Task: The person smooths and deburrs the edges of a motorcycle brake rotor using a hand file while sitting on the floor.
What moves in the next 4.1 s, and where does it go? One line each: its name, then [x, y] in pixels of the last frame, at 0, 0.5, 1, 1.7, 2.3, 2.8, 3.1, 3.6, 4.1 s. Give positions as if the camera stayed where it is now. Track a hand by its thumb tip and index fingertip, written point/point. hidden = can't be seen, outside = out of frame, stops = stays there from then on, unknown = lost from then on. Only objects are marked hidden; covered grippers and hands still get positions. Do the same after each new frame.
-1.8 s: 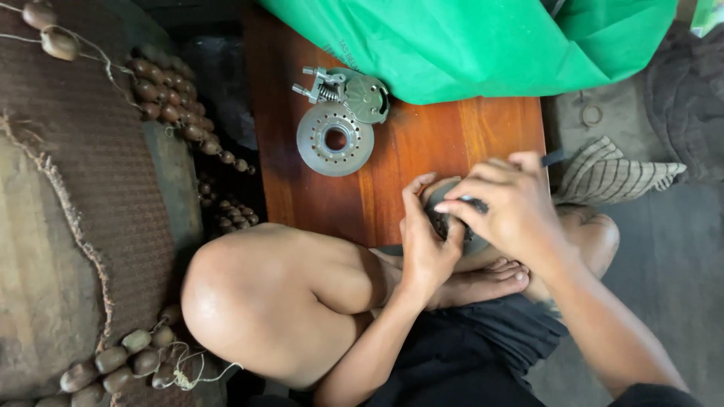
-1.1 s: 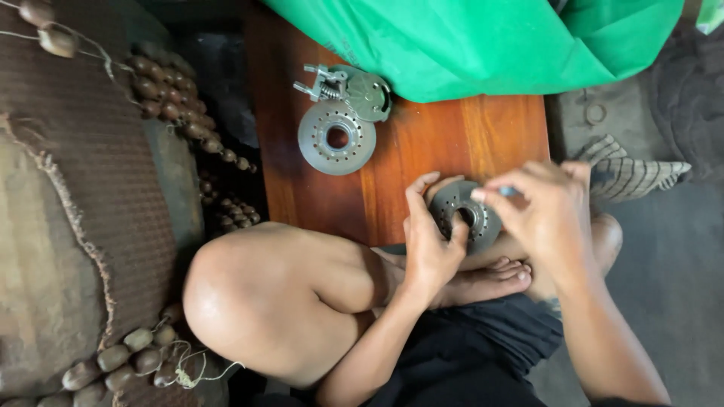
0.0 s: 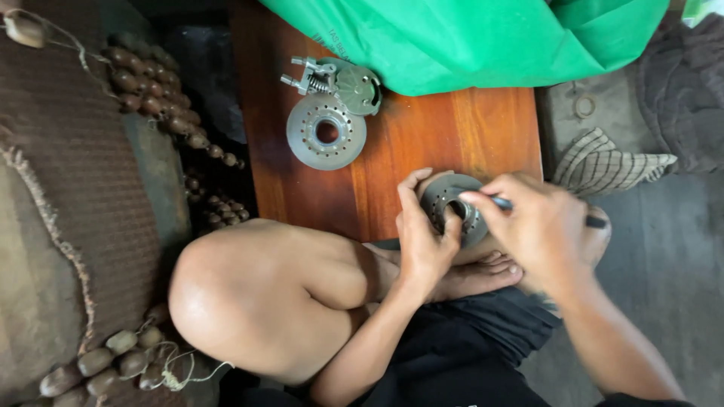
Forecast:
slim dark metal hand file: [509, 205] [520, 209] [515, 220] [513, 227] [477, 230] [482, 224] [476, 222] [473, 224] [470, 218]
left hand: [449, 214]/[426, 172] [447, 215]/[429, 174] [449, 214]/[440, 175] [446, 215]/[437, 174] [446, 215]/[442, 172] [452, 214]/[431, 188] [452, 222]/[447, 183] stops
right hand: [469, 195]/[492, 196] [486, 197]/[505, 204] [485, 213]/[502, 218] [502, 221]/[494, 197] [490, 261]/[481, 219] [496, 256]/[483, 232] [495, 253]/[483, 221] [490, 266]/[476, 240] [485, 258]/[473, 230]

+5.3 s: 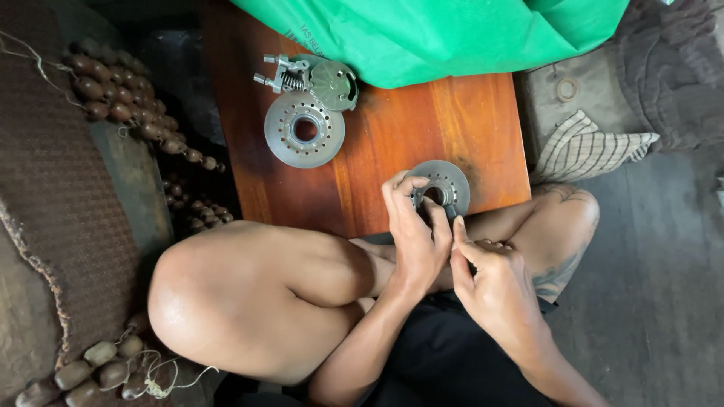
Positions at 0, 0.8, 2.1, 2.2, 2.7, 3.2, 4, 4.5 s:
round perforated metal brake rotor: [437, 196] [451, 196] [454, 202] [453, 202] stops
slim dark metal hand file: [452, 216] [472, 238] [470, 245] [469, 245] [470, 246] [459, 210] [466, 247] [460, 215]
left hand: [431, 206]/[423, 179] [451, 198]/[454, 187] [455, 213]/[437, 173] [453, 210]/[436, 173] [450, 212]/[436, 163] [447, 208]/[433, 161] [448, 207]/[433, 170] [448, 208]/[435, 170]
right hand: [459, 255]/[454, 230] [473, 241]/[450, 216] [476, 256]/[464, 224] [476, 256]/[464, 222] [472, 249]/[448, 229] [469, 227]/[455, 196] [470, 260]/[458, 225] [457, 239]/[466, 191]

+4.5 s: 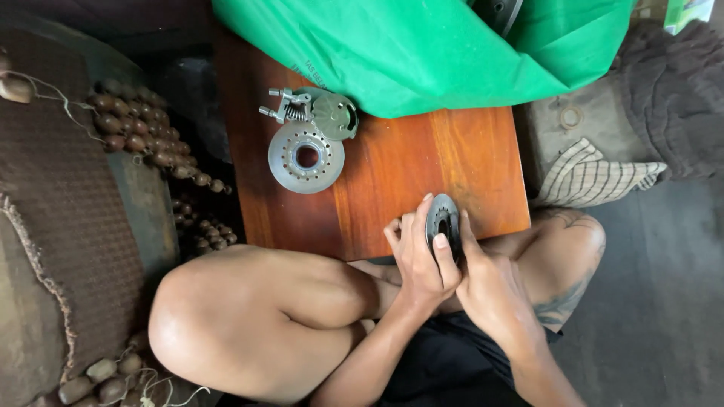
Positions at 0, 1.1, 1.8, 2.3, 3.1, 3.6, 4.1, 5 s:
round perforated metal brake rotor: [443, 227] [444, 224] [442, 228] [446, 226] [440, 222] [440, 225] [439, 224] [421, 229]
slim dark metal hand file: [460, 237] [460, 228] [453, 232] [466, 258] [460, 248] [462, 256] [460, 245] [447, 222]
left hand: [443, 234]/[430, 198] [443, 231]/[430, 196] [440, 230]/[431, 190] [442, 233]/[431, 197] [440, 229]/[427, 195] [439, 228]/[426, 191] [436, 224]/[425, 189] [413, 225]/[399, 193]
right hand: [457, 261]/[466, 214] [474, 247]/[468, 231] [465, 235]/[447, 222] [475, 269]/[467, 247] [465, 252]/[458, 233] [467, 259]/[452, 256] [465, 239]/[454, 237] [460, 246]/[441, 216]

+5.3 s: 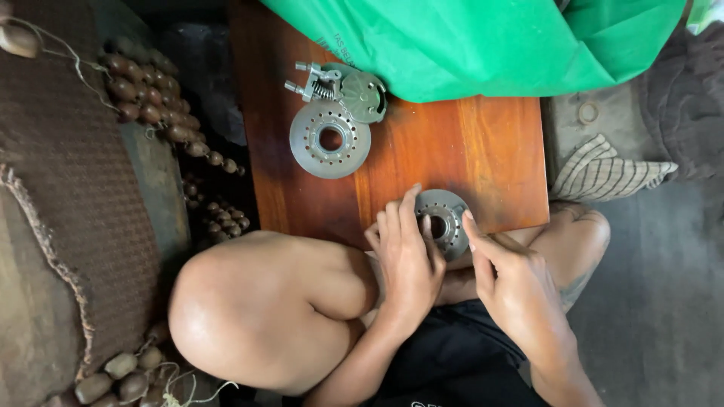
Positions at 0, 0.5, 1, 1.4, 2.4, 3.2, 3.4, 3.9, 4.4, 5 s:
round perforated metal brake rotor: [437, 225] [449, 230] [451, 224] [448, 228] [453, 227] [453, 224] [451, 224] [451, 224] [453, 226] [453, 217]
slim dark metal hand file: [462, 215] [483, 216] [482, 223] [472, 209] [471, 217] [483, 218] [470, 195] [479, 219] [483, 235] [484, 228]
left hand: [428, 230]/[417, 187] [456, 226]/[439, 187] [443, 230]/[433, 190] [445, 231]/[436, 189] [448, 232]/[437, 190] [450, 230]/[438, 187] [451, 231]/[439, 188] [447, 230]/[435, 190] [446, 231]/[437, 191] [446, 217]/[428, 182]
right hand: [480, 256]/[465, 221] [494, 243]/[482, 215] [494, 251]/[485, 219] [483, 230]/[465, 204] [485, 251]/[471, 219] [496, 250]/[485, 220] [482, 221]/[467, 194] [492, 261]/[481, 223] [494, 276]/[484, 241] [495, 272]/[484, 234]

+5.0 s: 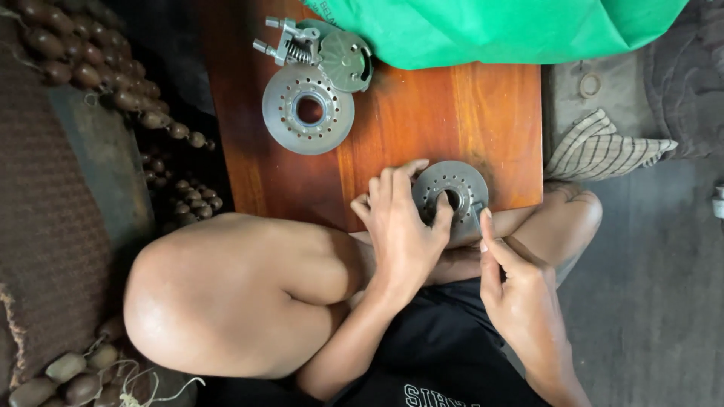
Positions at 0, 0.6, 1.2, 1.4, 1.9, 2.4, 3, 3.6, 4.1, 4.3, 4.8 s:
slim dark metal hand file: [481, 213] [483, 213] [476, 203] [468, 163] [473, 165] [479, 209] [477, 174] [478, 197] [467, 175] [484, 209] [480, 190]
left hand: [441, 200]/[423, 162] [440, 202]/[411, 158] [463, 238]/[424, 146] [466, 224]/[428, 147] [469, 224]/[431, 153] [476, 232]/[440, 162] [472, 232]/[446, 157] [477, 227]/[448, 164] [461, 234]/[441, 163] [486, 236]/[444, 166] [478, 238]/[446, 162]
right hand: [491, 260]/[481, 219] [495, 257]/[485, 220] [487, 246]/[478, 210] [480, 205]/[473, 164] [486, 211]/[476, 171] [482, 248]/[466, 215] [486, 215]/[474, 174] [489, 241]/[478, 200] [475, 215]/[459, 176] [492, 258]/[485, 214] [485, 242]/[484, 191]

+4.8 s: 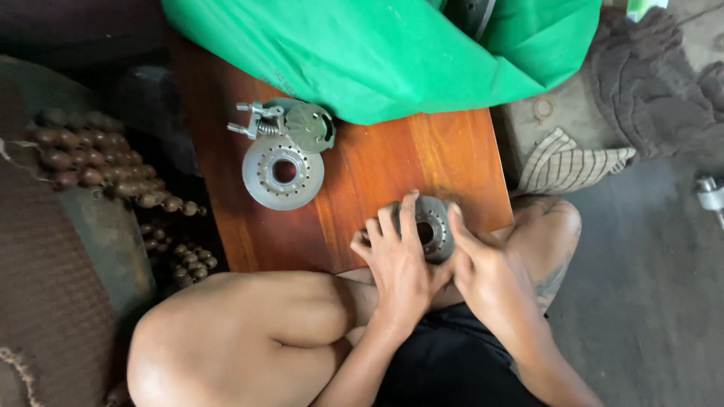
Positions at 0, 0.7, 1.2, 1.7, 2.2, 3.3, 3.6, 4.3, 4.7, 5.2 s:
slim dark metal hand file: [449, 211] [449, 227] [445, 206] [438, 201] [448, 220] [441, 194] [451, 203] [590, 148] hidden hidden
striped beige rag: [568, 164] [568, 164] [568, 164] [568, 164] [568, 164] [568, 164] [568, 164] [568, 164] [585, 179] hidden
left hand: [458, 254]/[413, 192] [454, 240]/[413, 195] [449, 249]/[412, 193] [445, 252]/[411, 195] [451, 238]/[411, 195] [450, 250]/[414, 193] [455, 251]/[413, 193] [458, 245]/[413, 191] [458, 252]/[412, 202] [450, 254]/[406, 198]
right hand: [463, 258]/[452, 212] [466, 261]/[444, 230] [461, 241]/[443, 206] [452, 238]/[436, 205] [466, 264]/[449, 225] [454, 230]/[439, 196] [466, 245]/[454, 204] [567, 180]/[591, 142] [602, 195]/[606, 188] [603, 208]/[593, 205]

